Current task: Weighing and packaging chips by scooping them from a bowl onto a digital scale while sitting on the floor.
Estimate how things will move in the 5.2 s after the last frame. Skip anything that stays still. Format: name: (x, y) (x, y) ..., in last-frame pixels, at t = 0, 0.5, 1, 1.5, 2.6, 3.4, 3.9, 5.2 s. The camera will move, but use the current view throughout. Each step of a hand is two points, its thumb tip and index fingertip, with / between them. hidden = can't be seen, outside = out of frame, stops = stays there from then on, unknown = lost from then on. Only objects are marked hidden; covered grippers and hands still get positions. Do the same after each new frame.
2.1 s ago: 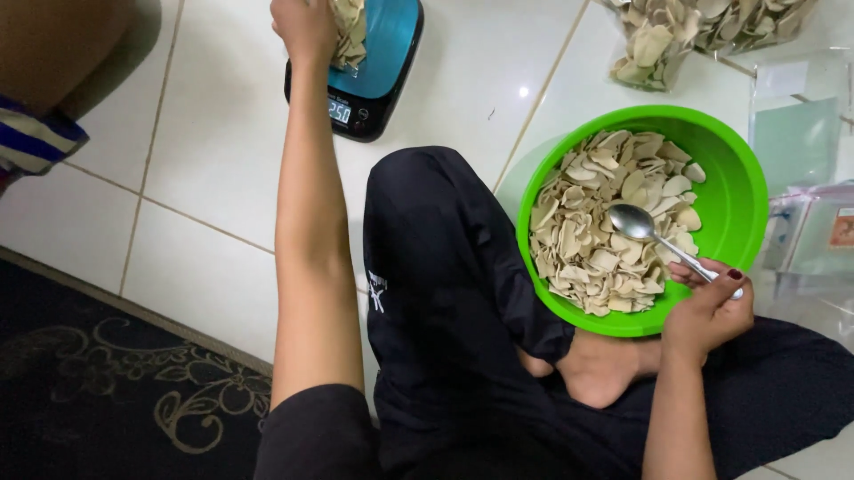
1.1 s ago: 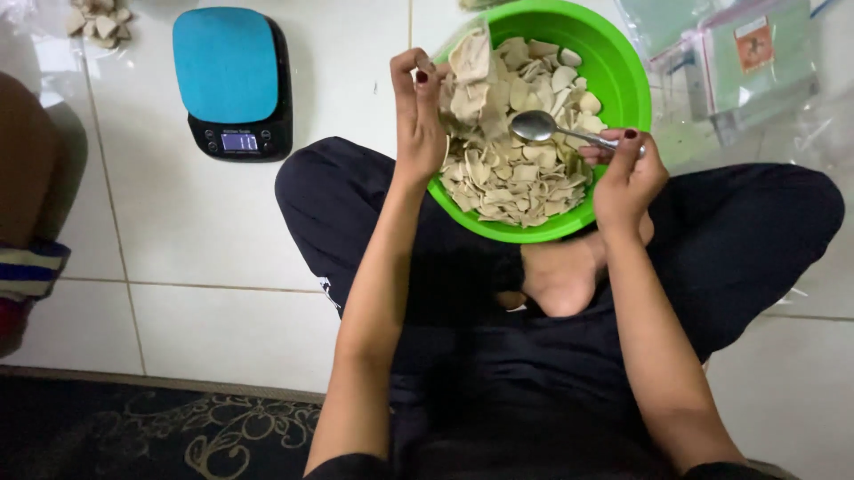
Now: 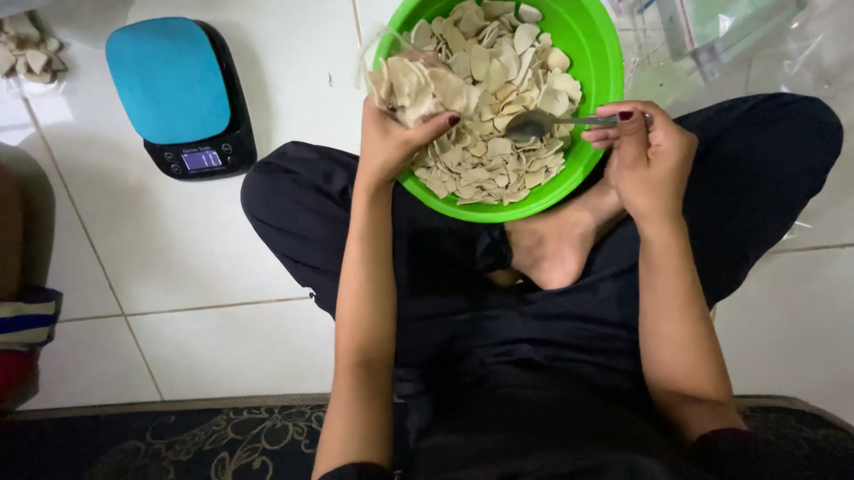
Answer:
small clear plastic bag of chips: (418, 85) (426, 79) (433, 81) (436, 84) (443, 101) (447, 106) (439, 107) (112, 86)
metal spoon: (567, 121) (517, 152) (516, 156) (567, 130) (510, 108) (499, 138) (635, 55) (572, 89)
left hand: (456, 119)/(426, 69) (465, 120)/(410, 57) (468, 116)/(403, 49) (470, 120)/(421, 53) (473, 138)/(443, 62) (476, 135)/(449, 64) (467, 134)/(433, 75) (157, 102)/(114, 87)
right hand: (622, 107)/(599, 113) (552, 134)/(537, 140) (559, 121)/(538, 141) (633, 93)/(600, 114) (576, 142)/(543, 140) (549, 176)/(532, 152) (748, 75)/(691, 73) (640, 85)/(618, 88)

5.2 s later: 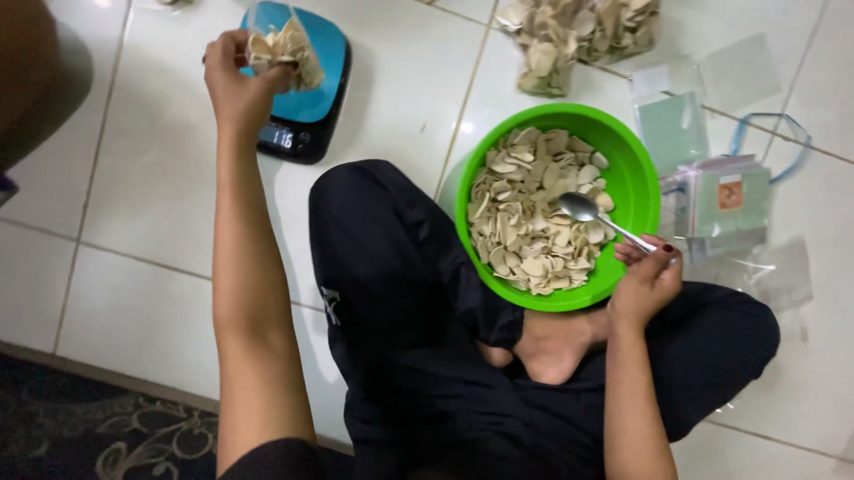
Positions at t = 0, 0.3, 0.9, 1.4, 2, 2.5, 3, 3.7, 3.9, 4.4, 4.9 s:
small clear plastic bag of chips: (283, 51) (283, 71) (285, 58) (266, 79) (266, 79) (286, 41) (298, 54) (288, 59) (277, 56) (380, 27) (576, 175)
left hand: (286, 76)/(260, 46) (281, 78)/(267, 71) (280, 61)/(242, 14) (453, 142)/(438, 80) (466, 154)/(431, 83) (288, 33)/outside (287, 33)/(289, 28) (269, 45)/(272, 44) (260, 53)/(262, 51) (367, 59)/(361, 67) (545, 187)/(543, 181)

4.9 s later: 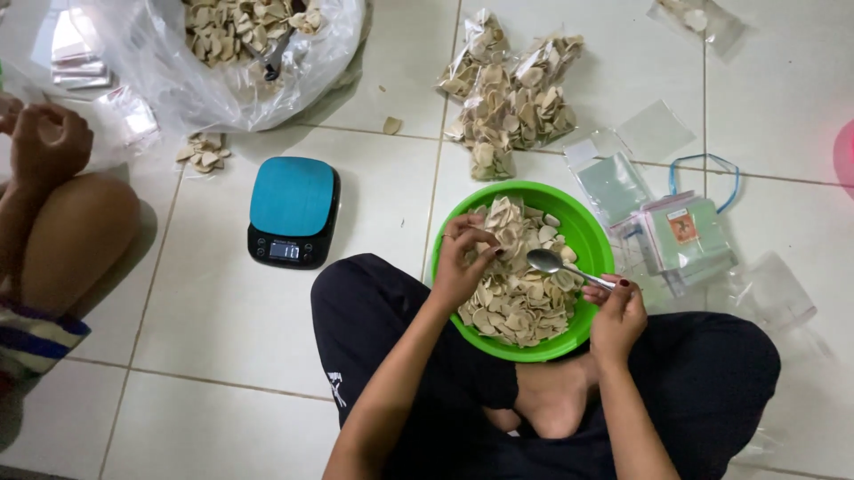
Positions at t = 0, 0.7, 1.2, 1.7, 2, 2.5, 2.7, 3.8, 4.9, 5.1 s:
small clear plastic bag of chips: (502, 229) (501, 252) (501, 252) (498, 248) (496, 242) (502, 248) (502, 249) (486, 234) stops
metal spoon: (574, 272) (573, 277) (573, 276) (573, 275) (573, 276) (572, 275) (573, 275) (543, 289) (558, 291) (572, 285)
left hand: (498, 246)/(494, 241) (504, 255)/(500, 253) (506, 260)/(495, 253) (508, 273)/(490, 246) (504, 266)/(467, 221) (508, 268)/(495, 236) (506, 269)/(496, 237) (504, 263)/(472, 217) stops
right hand: (627, 281)/(605, 278) (626, 283)/(603, 281) (628, 283)/(604, 282) (628, 283)/(603, 282) (628, 283)/(603, 281) (628, 284)/(603, 281) (628, 284)/(603, 281) (571, 275)/(553, 282) (613, 279)/(591, 285) (633, 276)/(610, 280)

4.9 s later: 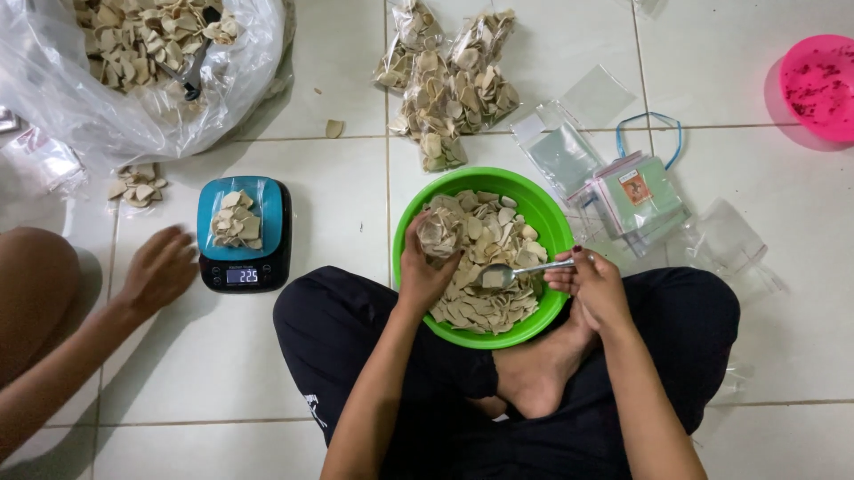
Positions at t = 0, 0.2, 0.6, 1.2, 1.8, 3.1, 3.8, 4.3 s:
small clear plastic bag of chips: (439, 233) (442, 231) (446, 231) (445, 238) (452, 242) (243, 207) (232, 220) (233, 220)
metal spoon: (527, 269) (539, 261) (558, 226) (511, 217) (547, 241) (537, 251) stops
left hand: (461, 251)/(428, 212) (465, 252)/(428, 210) (466, 250)/(427, 205) (470, 259)/(437, 214) (470, 258)/(448, 225) (245, 220)/(208, 220) (216, 231)/(201, 228) (216, 232)/(202, 229)
right hand: (578, 250)/(558, 259) (596, 244)/(575, 251) (623, 214)/(597, 222) (573, 222)/(551, 224) (600, 239)/(579, 243) (584, 244)/(565, 250) stops

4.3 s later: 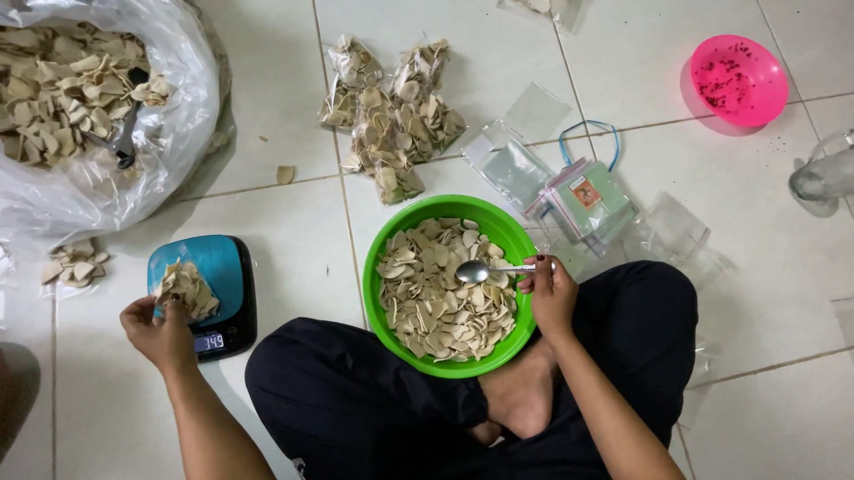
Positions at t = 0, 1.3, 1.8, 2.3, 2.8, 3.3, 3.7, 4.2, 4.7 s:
small clear plastic bag of chips: (185, 289) (193, 285) (169, 296) (169, 296) (179, 274) (193, 271) (188, 275) (365, 247) (420, 274)
left hand: (168, 304)/(152, 304) (165, 294)/(148, 293) (328, 296)/(313, 276) (334, 292)/(318, 277) (205, 260)/(176, 245) (165, 276)/(176, 265) (172, 282)/(162, 281) (342, 259)/(337, 250) (417, 277)/(423, 279)
right hand: (544, 259)/(527, 264) (548, 259)/(531, 262) (550, 246)/(535, 251) (547, 243)/(532, 249) (552, 241)/(539, 245) (553, 241)/(538, 244) (552, 246)/(537, 253) (549, 252)/(532, 257) (545, 255)/(529, 263)

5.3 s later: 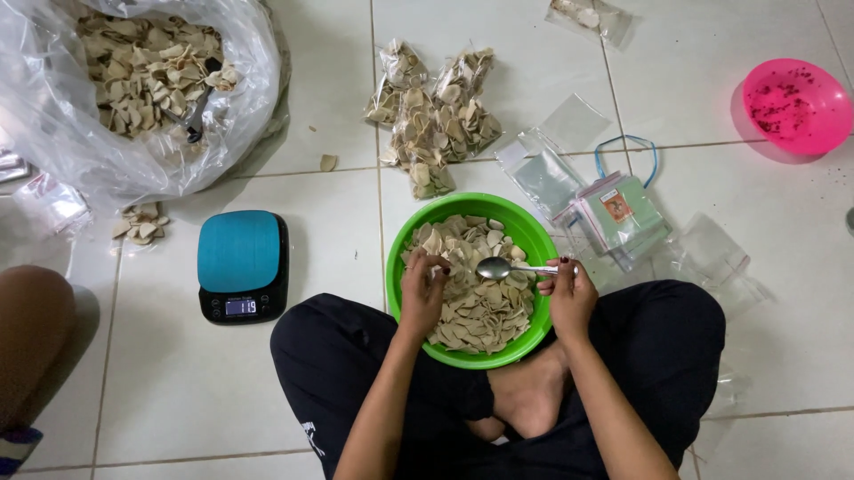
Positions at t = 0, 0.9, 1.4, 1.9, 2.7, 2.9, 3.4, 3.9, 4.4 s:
metal spoon: (523, 268) (525, 269) (526, 267) (527, 264) (502, 289) (502, 300) (501, 286) (499, 303) (501, 306)
left hand: (441, 266)/(447, 269) (442, 268)/(449, 272) (445, 267)/(451, 270) (450, 270)/(452, 266) (456, 266)/(456, 260) (453, 266)/(451, 258) (454, 267)/(443, 247) (455, 267)/(436, 243) (455, 267)/(432, 239)
right hand: (568, 261)/(551, 267) (570, 263)/(553, 267) (574, 261)/(557, 264) (575, 254)/(558, 259) (536, 268)/(524, 281) (541, 266)/(529, 281) (546, 264)/(532, 274) (536, 270)/(527, 287) (535, 268)/(525, 288)

